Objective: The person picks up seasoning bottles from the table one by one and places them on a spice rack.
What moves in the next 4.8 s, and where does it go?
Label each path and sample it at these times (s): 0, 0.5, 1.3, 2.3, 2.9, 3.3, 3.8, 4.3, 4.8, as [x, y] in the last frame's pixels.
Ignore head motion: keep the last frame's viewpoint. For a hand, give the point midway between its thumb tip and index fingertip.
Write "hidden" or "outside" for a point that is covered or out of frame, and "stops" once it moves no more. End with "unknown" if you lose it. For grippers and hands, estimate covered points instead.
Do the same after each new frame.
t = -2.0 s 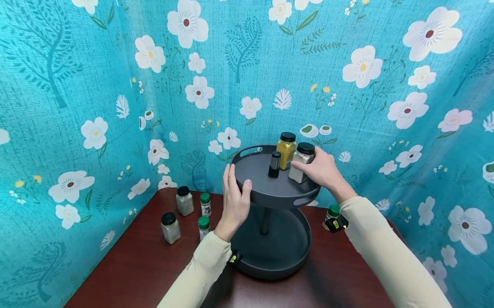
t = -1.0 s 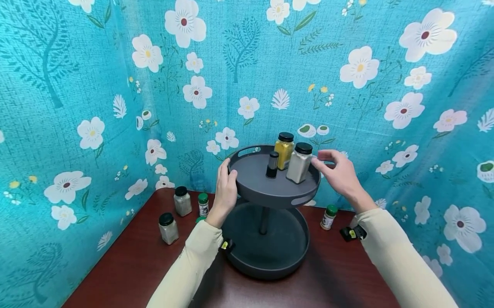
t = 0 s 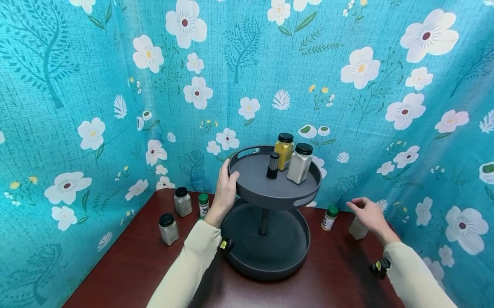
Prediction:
black-lidded jar of gray-beige seasoning: [357, 228] [357, 228] [357, 228] [361, 225] [359, 225] [360, 225] [361, 225] [359, 217] [352, 208]
right hand: [355, 202] [361, 210] [384, 219] [368, 220] [368, 220] [368, 220] [370, 220] [366, 215] [358, 205]

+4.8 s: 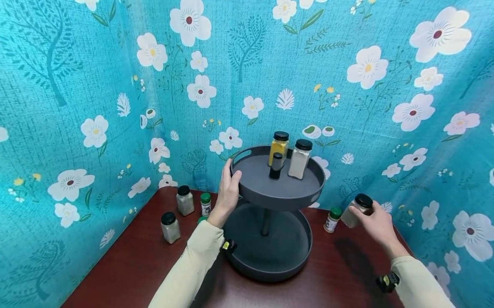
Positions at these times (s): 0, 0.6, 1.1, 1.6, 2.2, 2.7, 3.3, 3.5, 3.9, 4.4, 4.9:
black-lidded jar of gray-beige seasoning: [357, 210] [354, 201] [353, 193] [354, 180] [349, 166] [331, 161] [309, 167] [305, 169] [301, 172] stops
right hand: [362, 207] [359, 197] [360, 188] [359, 172] [353, 157] [334, 153] [313, 164] [310, 166] [305, 168] [305, 169] [314, 161]

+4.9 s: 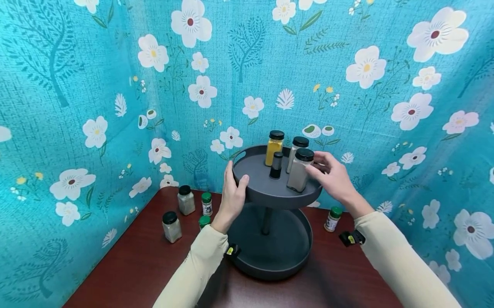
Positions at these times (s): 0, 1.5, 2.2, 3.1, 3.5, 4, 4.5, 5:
right hand: [314, 160] [342, 207] [350, 216] [345, 217] [343, 215] [341, 214] [338, 216] [337, 216]

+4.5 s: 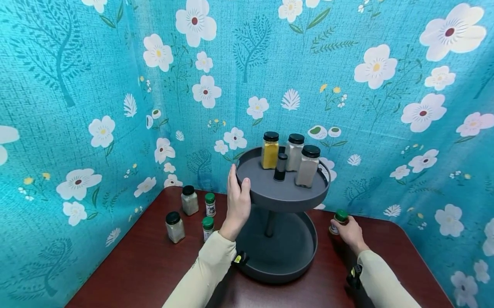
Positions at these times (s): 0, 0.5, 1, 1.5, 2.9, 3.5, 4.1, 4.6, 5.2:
green-capped bottle of tan spice: [338, 222] [338, 222] [338, 224] [342, 221] [342, 196] [345, 189] [349, 183] [350, 176] [344, 170]
right hand: [344, 219] [343, 220] [343, 220] [345, 217] [345, 193] [347, 186] [350, 177] [351, 169] [346, 165]

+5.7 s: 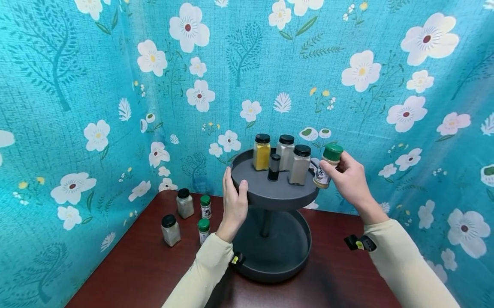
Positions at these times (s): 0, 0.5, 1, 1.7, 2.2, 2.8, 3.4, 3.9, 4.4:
green-capped bottle of tan spice: [327, 166] [314, 167] [304, 171] [292, 176] [288, 177] stops
right hand: [328, 162] [316, 163] [304, 166] [291, 170] [288, 170] [287, 172] [289, 169] [299, 171] [332, 170]

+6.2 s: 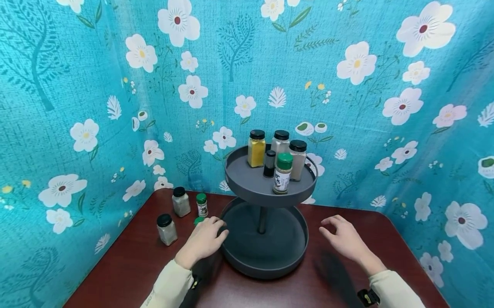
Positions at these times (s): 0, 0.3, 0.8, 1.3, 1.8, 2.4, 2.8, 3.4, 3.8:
left hand: [231, 229] [227, 231] [217, 225] [203, 218] [205, 219] [206, 226] [208, 229] [208, 225] [210, 217]
right hand: [325, 227] [318, 232] [316, 233] [314, 229] stops

